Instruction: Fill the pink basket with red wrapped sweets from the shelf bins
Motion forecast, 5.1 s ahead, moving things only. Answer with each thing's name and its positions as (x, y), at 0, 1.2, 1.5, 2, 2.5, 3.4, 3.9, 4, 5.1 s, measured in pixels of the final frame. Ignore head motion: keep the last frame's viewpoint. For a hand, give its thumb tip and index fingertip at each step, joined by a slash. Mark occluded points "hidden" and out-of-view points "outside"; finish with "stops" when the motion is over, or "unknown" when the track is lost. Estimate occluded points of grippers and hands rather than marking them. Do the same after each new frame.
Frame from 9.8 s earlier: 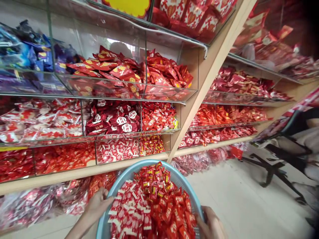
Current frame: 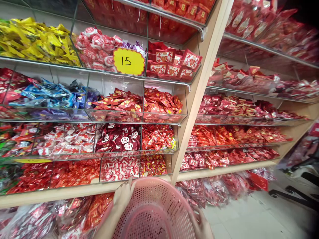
pink plastic basket: (152, 216) (155, 192) (155, 191) (156, 194) (156, 196) (151, 204) (150, 206) (150, 206) (154, 207)
few small red wrapped sweets: hidden hidden hidden hidden (157, 141) (168, 156) (162, 166) (162, 165) hidden
left hand: (134, 182)/(131, 176) (125, 188)/(132, 179) (130, 187)/(131, 178) (129, 189)/(131, 180) (131, 185)/(131, 177) (132, 183)/(130, 175) stops
right hand: (190, 212)/(190, 209) (160, 145)/(157, 136) (161, 144)/(157, 136) (159, 143)/(155, 136) (159, 144)/(155, 138) (169, 152)/(167, 152) (163, 160)/(160, 159) (162, 158)/(160, 156) (156, 141)/(160, 142)

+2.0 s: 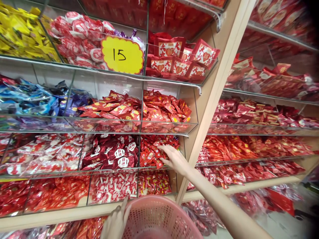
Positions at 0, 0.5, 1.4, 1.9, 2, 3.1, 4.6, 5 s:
pink plastic basket: (157, 222) (157, 226) (150, 238) outside outside outside outside outside
few small red wrapped sweets: hidden (159, 156) (173, 180) (166, 193) (166, 191) hidden hidden hidden
left hand: (123, 215)/(127, 200) (125, 210)/(126, 198) (127, 208)/(126, 195) stops
right hand: (162, 158)/(157, 149) (161, 160)/(156, 152) (175, 173)/(172, 172) (166, 185)/(163, 182) (166, 182)/(163, 177) (157, 155)/(162, 156) (146, 214)/(145, 210) (160, 148)/(154, 148)

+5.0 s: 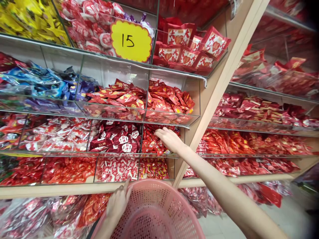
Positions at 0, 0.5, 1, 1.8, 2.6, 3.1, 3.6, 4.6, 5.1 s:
pink plastic basket: (152, 215) (153, 215) (152, 215) (151, 216) (152, 219) (150, 219) (152, 222) (151, 227) (147, 226)
small bunch of red wrapped sweets: hidden hidden hidden hidden (169, 142) (167, 163) (166, 153) outside hidden
left hand: (130, 188)/(128, 178) (129, 189)/(128, 178) (130, 188)/(128, 178) (130, 188)/(128, 179) (130, 188)/(128, 178) (130, 188)/(128, 178) (130, 188)/(129, 178) (129, 189)/(128, 178) (125, 192)/(123, 181)
right hand: (161, 137)/(155, 137) (159, 134)/(155, 135) (157, 142)/(151, 142) (156, 143)/(153, 140) (167, 142)/(165, 137) (170, 158)/(165, 157) (158, 153)/(162, 152) outside outside

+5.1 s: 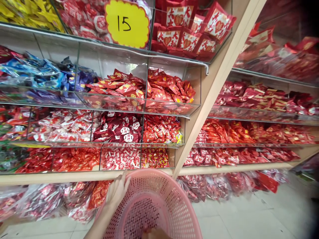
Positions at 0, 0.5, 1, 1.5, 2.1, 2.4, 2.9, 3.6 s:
pink plastic basket: (150, 208) (147, 204) (147, 200) (149, 197) stops
right hand: outside (147, 208)/(146, 200) (160, 128)/(167, 121) (157, 128)/(164, 121) (161, 129)/(162, 122) (164, 130)/(162, 121) (164, 128)/(163, 121) (163, 130)/(160, 123)

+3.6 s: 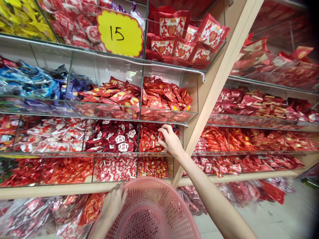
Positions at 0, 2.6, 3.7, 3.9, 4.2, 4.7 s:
pink plastic basket: (147, 213) (146, 225) (148, 217) stops
right hand: (160, 138)/(157, 131) outside (174, 138)/(172, 137) (180, 135)/(181, 137) (174, 143)/(175, 143) (167, 141)/(170, 144)

